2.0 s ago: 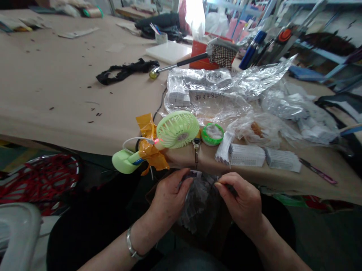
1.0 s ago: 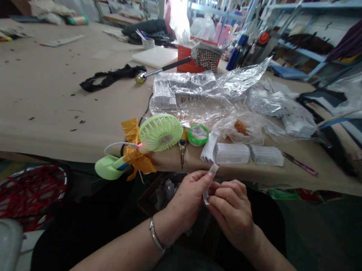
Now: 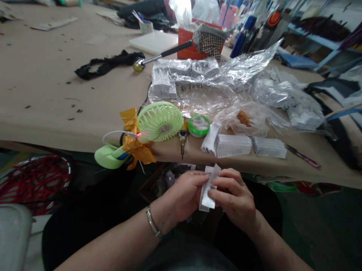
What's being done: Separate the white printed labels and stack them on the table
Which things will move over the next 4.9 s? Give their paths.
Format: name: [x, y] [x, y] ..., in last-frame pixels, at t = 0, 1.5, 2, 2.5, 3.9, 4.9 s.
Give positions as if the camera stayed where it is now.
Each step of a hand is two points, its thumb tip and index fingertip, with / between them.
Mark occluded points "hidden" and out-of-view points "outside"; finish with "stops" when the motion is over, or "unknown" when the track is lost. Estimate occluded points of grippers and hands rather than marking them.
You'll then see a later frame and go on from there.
white printed label: hidden [245, 170] [196, 192] [196, 194] [189, 200] [181, 170]
left hand: [216, 178]/[219, 181] [214, 181]/[219, 185] [206, 180]/[206, 183] [204, 180]/[209, 184] [202, 185]/[203, 192] [184, 174]/[189, 177]
right hand: [216, 191]/[210, 194] [246, 184]/[243, 182] [201, 204]/[196, 208] [210, 199]/[206, 193] [199, 186]/[193, 173] [185, 170]/[186, 174]

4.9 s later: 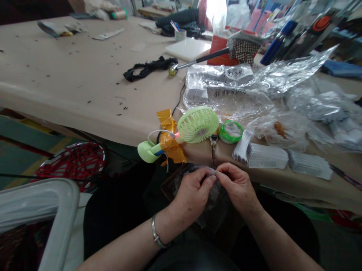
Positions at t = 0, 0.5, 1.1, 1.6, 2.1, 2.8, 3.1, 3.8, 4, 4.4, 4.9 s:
white printed label: [212, 173] [213, 171] [213, 168] [204, 171] hidden hidden hidden hidden hidden hidden hidden
white printed label: hidden hidden hidden hidden hidden [249, 158] [243, 176] [227, 192] [228, 192] hidden hidden
white printed label: hidden hidden hidden hidden hidden hidden hidden [256, 167] [266, 176] [231, 203] [231, 201]
left hand: [216, 177]/[220, 181] [212, 167]/[216, 174] [211, 164]/[214, 172] [203, 175]/[207, 171] [203, 182]/[207, 182] [228, 193]/[232, 195] [244, 170]/[248, 180] [241, 181]/[239, 185] [242, 185]/[244, 189] [243, 187]/[247, 191] [243, 188]/[246, 192]
right hand: [216, 173]/[217, 178] [217, 169]/[216, 173] [217, 165]/[216, 170] [243, 168]/[238, 164] [258, 148]/[258, 148] [252, 166]/[250, 168] [246, 189]/[244, 192] [265, 172]/[260, 168] [269, 183]/[265, 181] [236, 207]/[232, 208] [248, 202]/[246, 195]

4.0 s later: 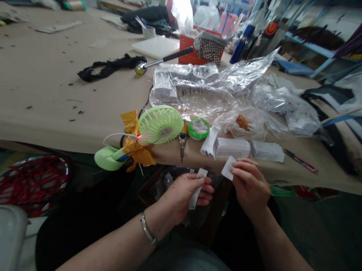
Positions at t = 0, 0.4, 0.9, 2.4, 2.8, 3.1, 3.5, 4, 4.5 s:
white printed label: [229, 168] [198, 199] [199, 198] hidden hidden hidden hidden hidden hidden
white printed label: hidden hidden hidden [190, 196] [190, 197] [196, 212] [196, 216] [192, 214] [191, 213]
left hand: [209, 180]/[212, 183] [209, 181]/[213, 185] [210, 183]/[214, 186] [201, 182]/[201, 185] [202, 182]/[202, 185] [209, 196]/[210, 209] [212, 203]/[212, 213] [207, 199]/[208, 209] [207, 198]/[207, 206]
right hand: [232, 174]/[228, 173] [203, 203]/[200, 204] [215, 196]/[210, 190] [197, 206]/[190, 206] [199, 208]/[192, 201] [207, 204]/[195, 187] [207, 209]/[196, 200] [203, 196]/[195, 181] [202, 197]/[194, 186]

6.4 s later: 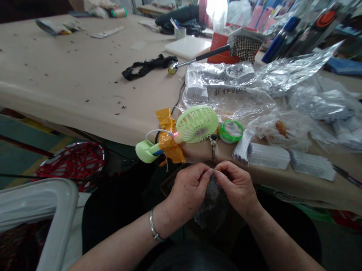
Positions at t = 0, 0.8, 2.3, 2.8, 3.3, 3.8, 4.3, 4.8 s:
white printed label: hidden hidden [248, 163] [231, 189] [230, 197] hidden hidden hidden
white printed label: hidden hidden hidden hidden [264, 176] [232, 202] [228, 199] [228, 201]
left hand: [209, 173]/[212, 179] [209, 166]/[211, 174] [238, 182]/[241, 186] [244, 180]/[246, 185] [241, 186]/[244, 190] [247, 187]/[249, 191] [239, 187]/[241, 190] [239, 188]/[242, 191]
right hand: [215, 172]/[215, 177] [217, 166]/[215, 169] [248, 173]/[251, 176] [258, 179]/[261, 165] [266, 182]/[263, 181] [236, 204]/[232, 208] [286, 181]/[302, 165] [306, 189]/[305, 184]

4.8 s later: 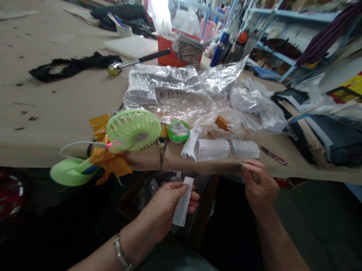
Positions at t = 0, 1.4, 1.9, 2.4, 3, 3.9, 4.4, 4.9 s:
white printed label: [243, 165] [179, 210] [179, 215] [175, 208] [171, 207] [161, 178] [163, 175] [162, 173]
left hand: [192, 186]/[195, 188] [189, 190]/[194, 200] [193, 201]/[194, 211] [188, 194]/[189, 198] [182, 191]/[184, 201] [160, 180]/[165, 180] [158, 173]/[164, 176] [158, 171]/[163, 174]
right hand: [241, 172]/[239, 168] [189, 198]/[181, 182] [188, 205]/[181, 197] [184, 195]/[179, 180] [183, 188]/[180, 180] [165, 178]/[165, 180] [166, 173]/[166, 175] [166, 170]/[166, 173]

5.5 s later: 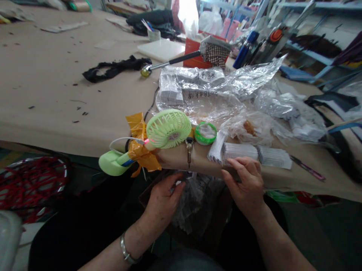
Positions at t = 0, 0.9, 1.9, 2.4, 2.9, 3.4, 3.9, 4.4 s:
white printed label: hidden hidden hidden hidden [268, 169] [205, 200] [201, 201] [206, 215]
left hand: [184, 183]/[186, 176] [222, 174]/[222, 180] [222, 191]/[224, 195] [219, 189]/[221, 194] [218, 189]/[221, 194] [218, 193]/[219, 194] [213, 188]/[212, 193] [219, 199]/[219, 211]
right hand: [225, 171]/[226, 162] [218, 200]/[218, 201] [214, 208]/[210, 213] [241, 189]/[241, 178] [271, 176]/[268, 170] [211, 213]/[203, 215] [207, 211]/[199, 215] [216, 211]/[206, 188]

